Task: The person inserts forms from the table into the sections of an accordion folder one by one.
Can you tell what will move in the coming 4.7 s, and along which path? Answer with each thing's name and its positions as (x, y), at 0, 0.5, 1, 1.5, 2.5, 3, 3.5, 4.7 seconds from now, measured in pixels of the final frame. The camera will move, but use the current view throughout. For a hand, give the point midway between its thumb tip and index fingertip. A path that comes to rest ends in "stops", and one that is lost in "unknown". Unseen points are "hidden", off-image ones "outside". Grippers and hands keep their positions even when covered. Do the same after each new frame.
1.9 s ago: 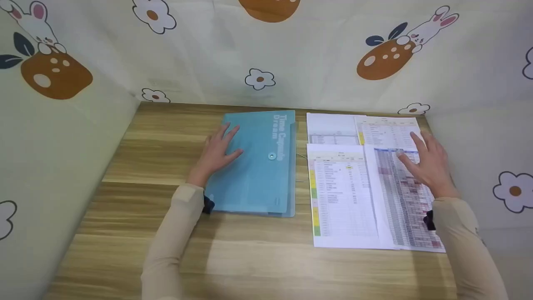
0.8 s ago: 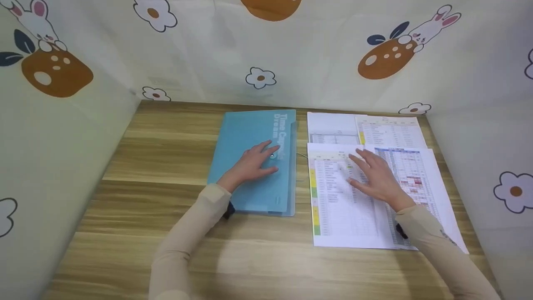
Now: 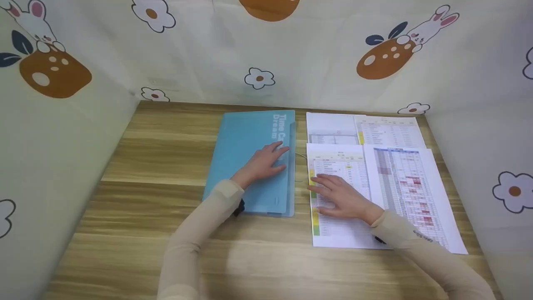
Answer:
left hand: (285, 159) (289, 160) (290, 162) (288, 158) (287, 152) (286, 146) (282, 140) (269, 129)
right hand: (309, 201) (295, 218) (294, 222) unknown

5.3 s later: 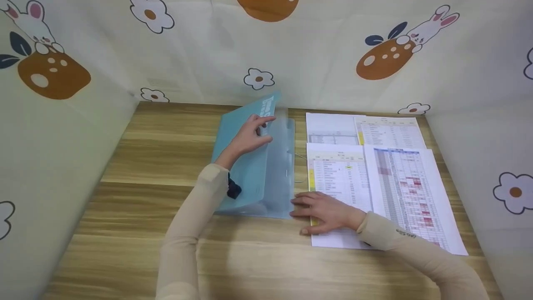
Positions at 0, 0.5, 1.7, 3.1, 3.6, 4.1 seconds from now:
right hand: (294, 225) (310, 193) (416, 151) (439, 192) stops

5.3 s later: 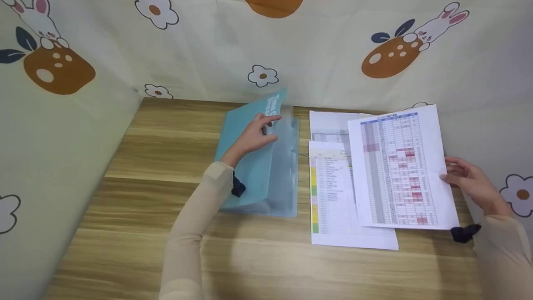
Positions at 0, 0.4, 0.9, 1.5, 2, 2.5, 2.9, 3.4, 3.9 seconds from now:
form with blue header and red cells: (400, 170) (394, 164) (385, 157) (360, 154) (342, 155) (329, 154) (321, 154) (314, 146) (308, 146)
right hand: (437, 169) (429, 167) (421, 167) (395, 161) (377, 158) (364, 154) (355, 151) (348, 147) (341, 149)

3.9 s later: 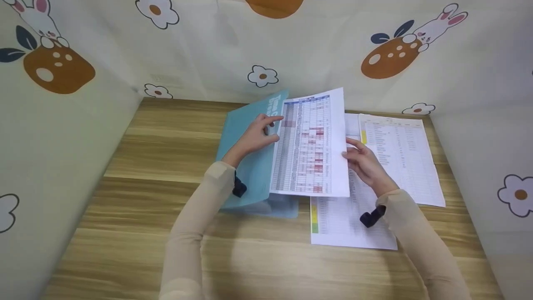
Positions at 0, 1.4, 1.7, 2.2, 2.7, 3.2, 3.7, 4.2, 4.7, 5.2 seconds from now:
form with blue header and red cells: (307, 146) (291, 151) (289, 153) (289, 154) (288, 154) (286, 154) (283, 154) stops
right hand: (340, 149) (314, 157) (310, 158) (310, 171) (308, 174) (302, 175) (291, 173) (283, 173) (277, 173) (283, 170)

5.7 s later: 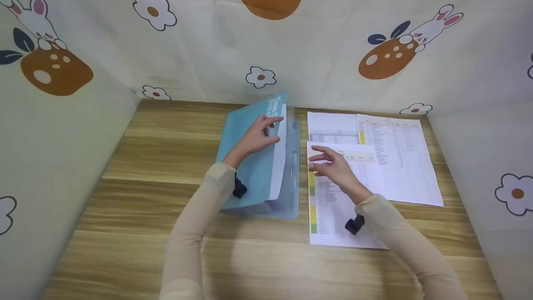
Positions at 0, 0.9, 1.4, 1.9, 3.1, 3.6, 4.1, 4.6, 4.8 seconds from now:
form with yellow-green stripe and yellow highlight: (347, 193) (347, 193) (347, 193) (345, 192) (345, 192) (347, 191) (355, 179) (360, 165) (360, 160)
right hand: (308, 159) (370, 167) (378, 180) (376, 181) (370, 186) (370, 184) (379, 174) (387, 163) (391, 159)

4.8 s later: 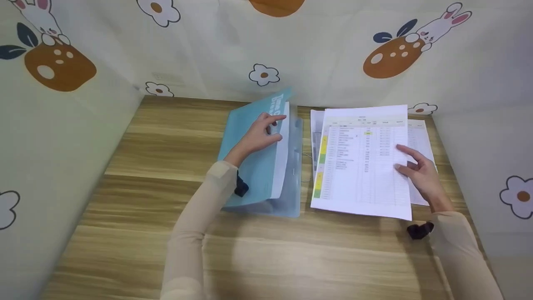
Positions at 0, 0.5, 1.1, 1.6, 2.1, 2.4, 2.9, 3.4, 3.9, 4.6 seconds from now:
form with yellow-green stripe and yellow highlight: (363, 160) (364, 147) (356, 143) (348, 149) (338, 155) (332, 157) (323, 159) (318, 159) (312, 156) (311, 154)
right hand: (394, 159) (394, 150) (383, 152) (371, 159) (361, 161) (355, 162) (347, 162) (342, 159) (338, 154) (336, 151)

